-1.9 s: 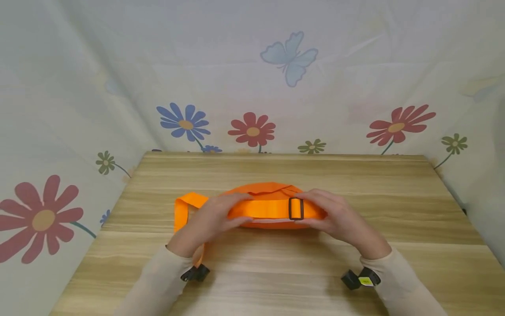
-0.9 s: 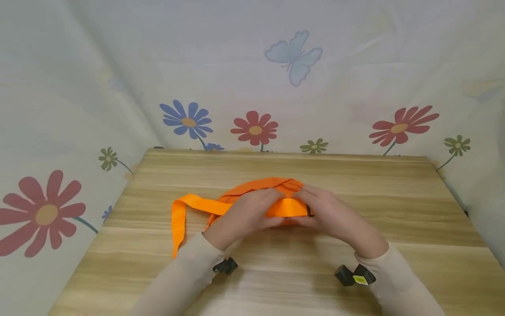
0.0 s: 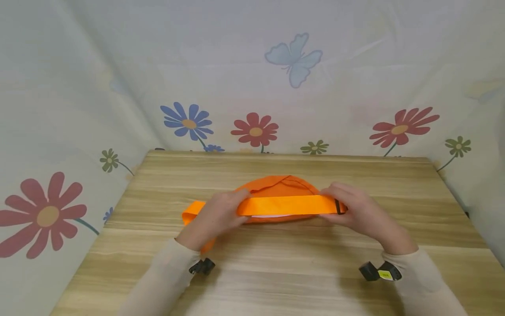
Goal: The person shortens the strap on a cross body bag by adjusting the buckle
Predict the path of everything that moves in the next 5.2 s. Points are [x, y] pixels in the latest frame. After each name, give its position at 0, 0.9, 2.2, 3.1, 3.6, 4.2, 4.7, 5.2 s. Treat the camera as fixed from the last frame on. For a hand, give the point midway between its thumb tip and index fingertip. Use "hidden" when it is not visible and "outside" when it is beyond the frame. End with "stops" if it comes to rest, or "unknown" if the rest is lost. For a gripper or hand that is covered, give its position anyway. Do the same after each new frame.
left hand: [247, 208] [233, 202] [234, 212] [249, 216] [242, 224] [260, 220] [286, 218] [261, 200]
right hand: [313, 207] [329, 205] [329, 199] [319, 201] [323, 201] [319, 203] [319, 204] [323, 199]

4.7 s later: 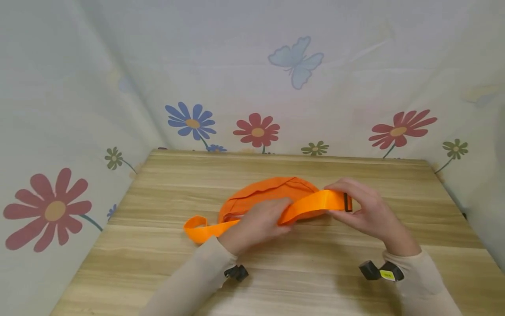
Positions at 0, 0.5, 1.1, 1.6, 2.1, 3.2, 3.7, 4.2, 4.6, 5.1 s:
orange cross body bag: [272, 197] [278, 199] [283, 199] [281, 198] [283, 195] [288, 198] [287, 195] [287, 192] [283, 191] [282, 192]
left hand: [286, 216] [262, 197] [236, 185] [218, 188] [207, 189] [203, 201] [202, 202] [204, 199] [200, 200] [198, 197]
right hand: [320, 201] [323, 196] [338, 193] [352, 194] [365, 195] [376, 201] [366, 202] [369, 200] [369, 202] [368, 204]

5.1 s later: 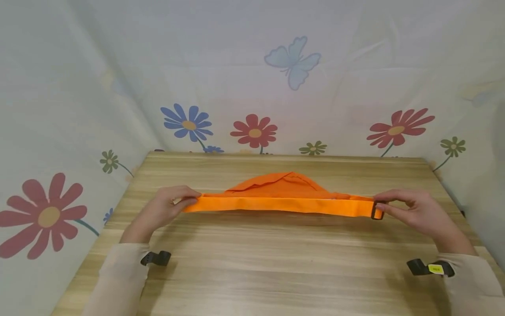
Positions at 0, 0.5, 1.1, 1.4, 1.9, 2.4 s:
left hand: [196, 200] [198, 205] [203, 215] [202, 216] [203, 217] [206, 217]
right hand: [367, 204] [366, 209] [363, 219] [361, 220] stops

